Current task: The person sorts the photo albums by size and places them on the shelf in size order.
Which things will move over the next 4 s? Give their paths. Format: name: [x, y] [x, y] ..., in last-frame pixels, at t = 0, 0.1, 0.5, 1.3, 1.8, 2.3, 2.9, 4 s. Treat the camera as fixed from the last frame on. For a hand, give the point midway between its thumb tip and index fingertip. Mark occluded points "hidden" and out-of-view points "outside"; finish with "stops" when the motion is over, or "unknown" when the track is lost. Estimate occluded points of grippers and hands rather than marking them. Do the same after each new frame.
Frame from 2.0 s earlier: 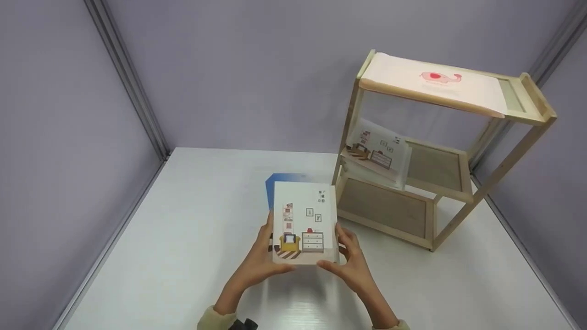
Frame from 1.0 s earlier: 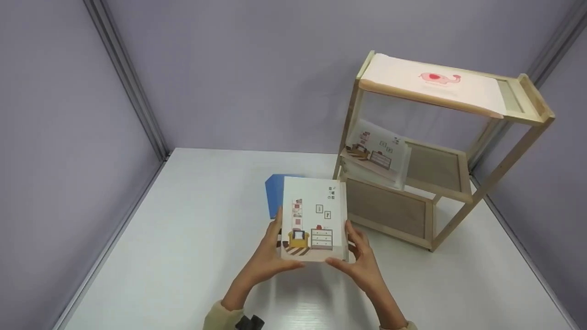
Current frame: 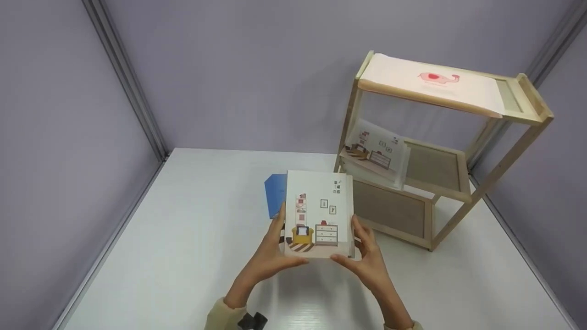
white photo album with room illustration: [319, 214] [319, 214] [323, 211] [329, 207] [335, 204] [342, 201] [350, 199] [366, 197]
left hand: [298, 228] [298, 228] [301, 226] [307, 222] [312, 219] [318, 217] [325, 215] [341, 211]
right hand: [342, 232] [343, 232] [346, 230] [353, 228] [358, 226] [365, 224] [373, 224] [388, 222]

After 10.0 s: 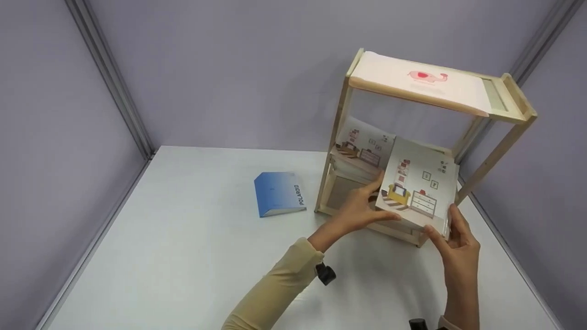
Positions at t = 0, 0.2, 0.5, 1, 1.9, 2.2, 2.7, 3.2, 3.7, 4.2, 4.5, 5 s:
left hand: [391, 192] [392, 192] [394, 191] [396, 189] [399, 186] [403, 183] [402, 181] [405, 181] [406, 184] [404, 191] stops
right hand: [438, 214] [439, 213] [440, 212] [441, 211] [445, 206] [445, 205] [446, 203] [445, 202] [443, 204] [440, 207] stops

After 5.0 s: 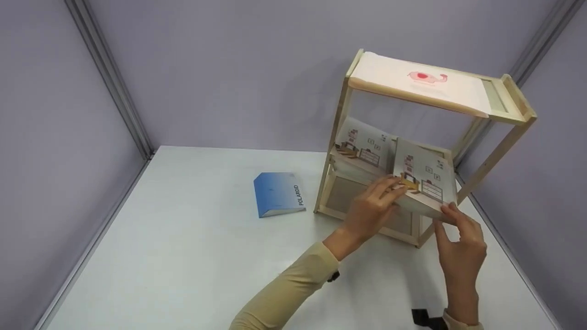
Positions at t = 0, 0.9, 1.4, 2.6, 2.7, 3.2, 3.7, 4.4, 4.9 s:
white photo album with room illustration: [424, 177] [423, 171] [423, 169] stops
left hand: [402, 195] [400, 187] [399, 184] [393, 182] [393, 182] [392, 187] [387, 189] [371, 188] [359, 190]
right hand: [437, 212] [439, 205] [438, 202] [436, 196] [435, 196] [422, 195] [405, 193] [382, 195] [363, 199]

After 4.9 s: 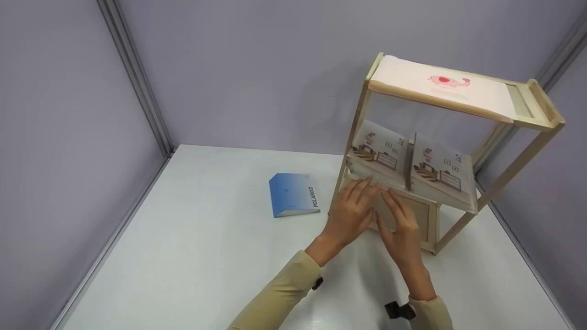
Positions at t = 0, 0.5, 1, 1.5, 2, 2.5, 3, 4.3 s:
left hand: [376, 193] [365, 196] [355, 200] [346, 202] [338, 204] [331, 206] [326, 208] [300, 209]
right hand: [380, 202] [367, 205] [358, 208] [349, 211] [342, 212] [336, 213] [330, 216] [319, 217]

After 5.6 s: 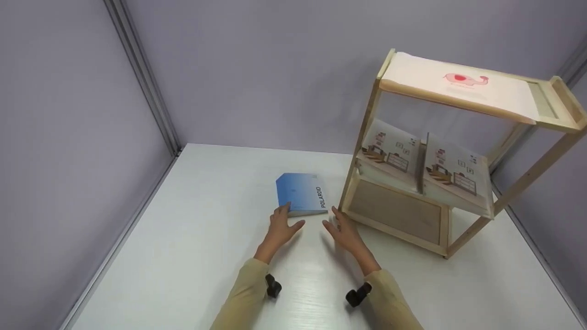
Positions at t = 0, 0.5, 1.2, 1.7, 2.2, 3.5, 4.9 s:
small blue Polaroid album: [301, 194] [301, 194] [301, 194] [301, 194] [301, 195] [302, 200] [303, 208]

